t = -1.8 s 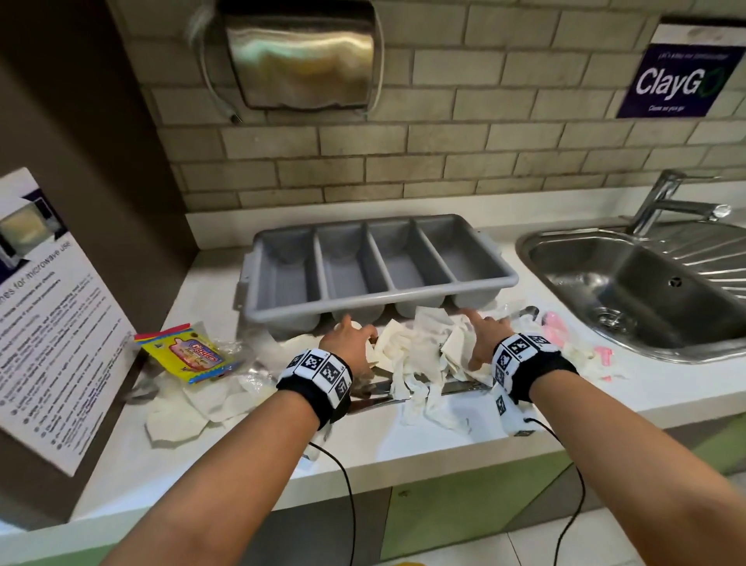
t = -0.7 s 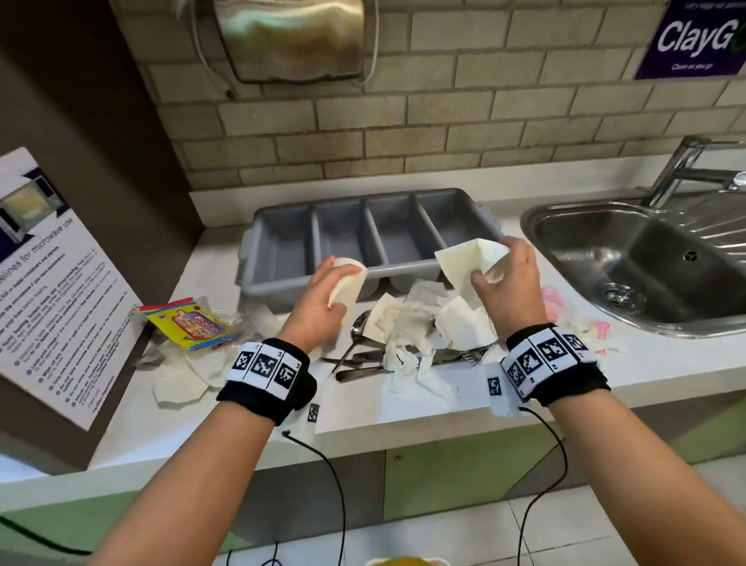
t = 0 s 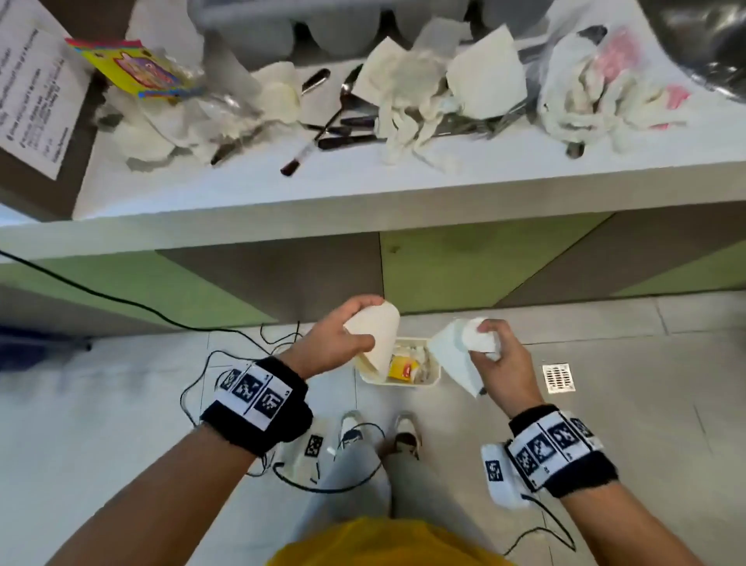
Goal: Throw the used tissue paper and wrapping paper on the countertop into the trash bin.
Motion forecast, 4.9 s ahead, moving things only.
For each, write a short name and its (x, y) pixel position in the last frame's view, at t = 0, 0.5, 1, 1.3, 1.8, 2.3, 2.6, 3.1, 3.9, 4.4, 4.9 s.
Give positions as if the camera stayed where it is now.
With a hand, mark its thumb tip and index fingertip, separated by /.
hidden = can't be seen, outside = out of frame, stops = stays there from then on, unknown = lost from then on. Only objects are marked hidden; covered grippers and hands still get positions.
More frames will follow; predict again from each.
cream folded paper: (375, 335) (374, 364) (384, 362) hidden hidden hidden hidden hidden hidden hidden hidden
white folded paper: (462, 350) (426, 379) (419, 374) (412, 358) stops
square cream folded paper: (486, 75) (486, 75) (486, 75) (486, 75) (486, 75) (486, 75) (486, 75) (486, 75) (496, 71) (494, 33) outside
pink-stained crumpled tissue: (632, 82) (632, 82) (632, 82) (632, 82) (632, 82) (632, 82) (632, 82) (632, 82) (618, 72) (683, 14) outside
left hand: (371, 344)/(385, 305) (374, 362)/(373, 344) (386, 351)/(373, 346) (385, 361)/(380, 360) (382, 342)/(388, 337) (366, 211)/(376, 198) (417, 128)/(425, 113) (491, 76)/(499, 20) (480, 88)/(485, 19) (477, 10)/(472, 2) (438, 16)/outside
right hand: (478, 350)/(477, 333) (434, 384)/(437, 374) (418, 372)/(427, 363) (425, 377)/(430, 368) (438, 366)/(434, 353) (481, 278)/(483, 255) (546, 217)/(553, 190) (606, 124)/(642, 39) (644, 81)/(628, 61) (713, 31)/(716, 4) outside

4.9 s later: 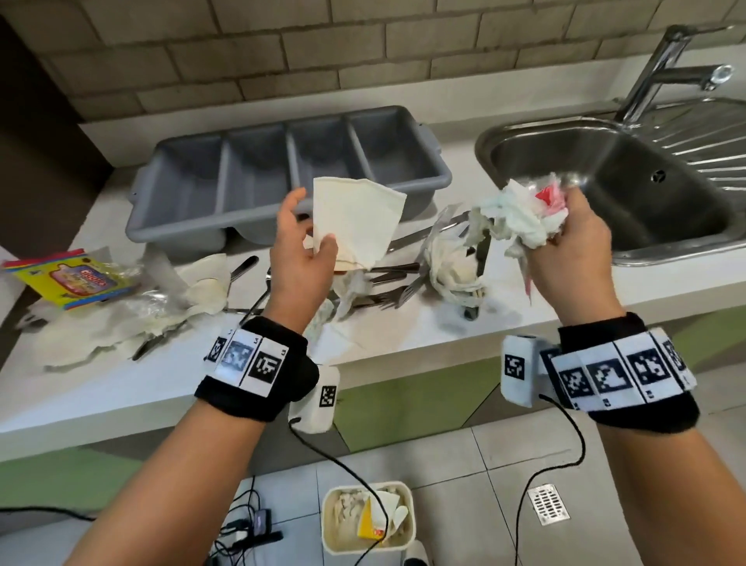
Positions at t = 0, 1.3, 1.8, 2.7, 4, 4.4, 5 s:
square cream folded paper: (354, 219) (343, 511) (350, 506) hidden hidden hidden hidden
pink-stained crumpled tissue: (525, 212) (368, 524) stops
crumpled tissue with clear film: (453, 265) (453, 265) (453, 265) (453, 265) (438, 266) (447, 270) (455, 260)
left hand: (323, 247)/(303, 196) (323, 527)/(337, 507) (340, 535)/(348, 523) (344, 504)/(361, 492) (343, 315)/(356, 268) (329, 276)/(339, 271) (311, 278)/(331, 254)
right hand: (521, 234)/(526, 207) (380, 530)/(372, 513) (372, 537)/(366, 502) (412, 491)/(407, 465) (459, 290)/(423, 244) (461, 255)/(449, 241) (471, 254)/(458, 237)

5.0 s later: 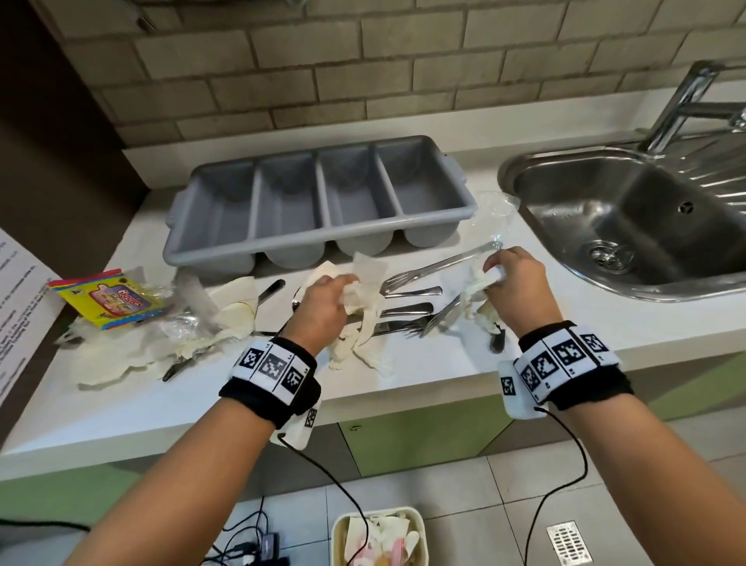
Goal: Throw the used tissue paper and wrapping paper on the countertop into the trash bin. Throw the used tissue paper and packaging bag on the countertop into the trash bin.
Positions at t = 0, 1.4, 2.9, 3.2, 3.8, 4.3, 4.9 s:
torn crumpled white tissue: (360, 313) (311, 418) (366, 548) stops
crumpled tissue with clear film: (483, 292) (425, 464) (389, 542) stops
left hand: (339, 305)/(359, 281) (297, 426)/(306, 415) (362, 547)/(364, 527) (366, 561)/(367, 526) (370, 537)/(377, 527) (326, 480)/(341, 463) (233, 357)/(234, 332)
right hand: (500, 286)/(486, 269) (445, 466)/(422, 446) (388, 565)/(388, 532) (392, 561)/(387, 531) (409, 562)/(402, 546) (362, 500)/(358, 473) (363, 383)/(362, 361)

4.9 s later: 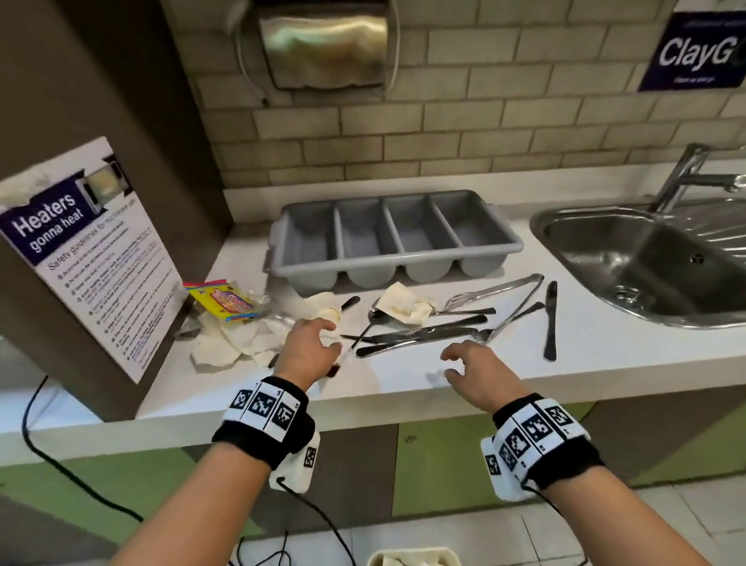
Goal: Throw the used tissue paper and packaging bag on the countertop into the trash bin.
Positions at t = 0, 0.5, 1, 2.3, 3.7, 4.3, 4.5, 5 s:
stained cream folded paper: (322, 310) (332, 302) (324, 291) (373, 458) outside outside stops
off-white folded paper: (404, 303) (394, 299) (396, 298) (442, 459) outside outside stops
left hand: (337, 344)/(335, 326) (339, 313)/(330, 294) (336, 314)/(334, 295) (370, 497)/(364, 456) outside/(390, 562) outside/(406, 558) (415, 534)/(422, 528) (354, 403)/(363, 397)
right hand: (447, 369)/(441, 354) (401, 321)/(404, 298) (414, 306)/(408, 298) (438, 485)/(438, 460) outside outside outside/(430, 556) (413, 436)/(396, 420)

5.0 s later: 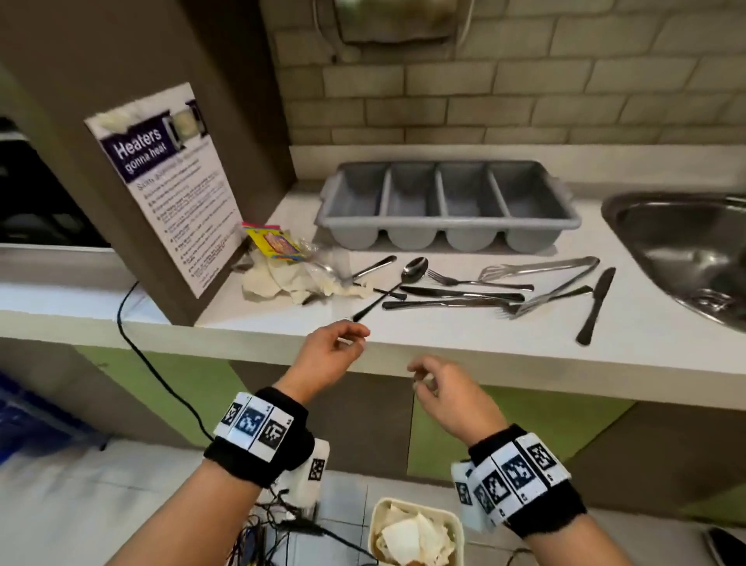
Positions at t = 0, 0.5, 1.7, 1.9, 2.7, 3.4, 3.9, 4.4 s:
yellow wipes packet: (275, 243) (275, 243) (265, 225) (262, 209) (371, 324) (404, 486) (416, 517) (406, 523)
clear plastic wrapper with tissue: (330, 268) (330, 268) (327, 259) (336, 251) (468, 394) (433, 501) (440, 520) (440, 528)
left hand: (365, 342)/(373, 337) (278, 277)/(279, 265) (268, 242)/(268, 225) (260, 226)/(264, 211) (358, 355)/(371, 340) (387, 491)/(403, 459) (392, 522)/(415, 509) (405, 551)/(416, 534)
right hand: (413, 381)/(402, 365) (375, 319)/(366, 305) (347, 258)/(344, 261) (355, 247)/(349, 246) (480, 417)/(474, 406) (440, 526)/(432, 520) (422, 528)/(416, 533) (421, 527)/(424, 517)

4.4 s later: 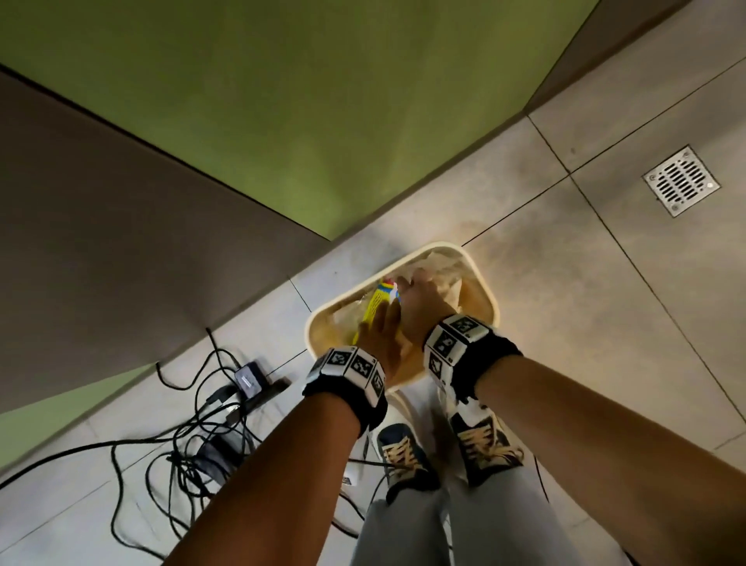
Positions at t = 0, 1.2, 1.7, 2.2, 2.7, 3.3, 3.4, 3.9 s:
yellow wipes packet: (375, 308) (385, 354) (385, 354) (385, 354) hidden hidden hidden hidden
clear plastic wrapper with tissue: (429, 278) (447, 321) (447, 321) (447, 321) hidden hidden hidden hidden
left hand: (398, 344)/(398, 307) (336, 415)/(341, 349) unknown
right hand: (401, 302)/(396, 281) (506, 412)/(468, 366) unknown

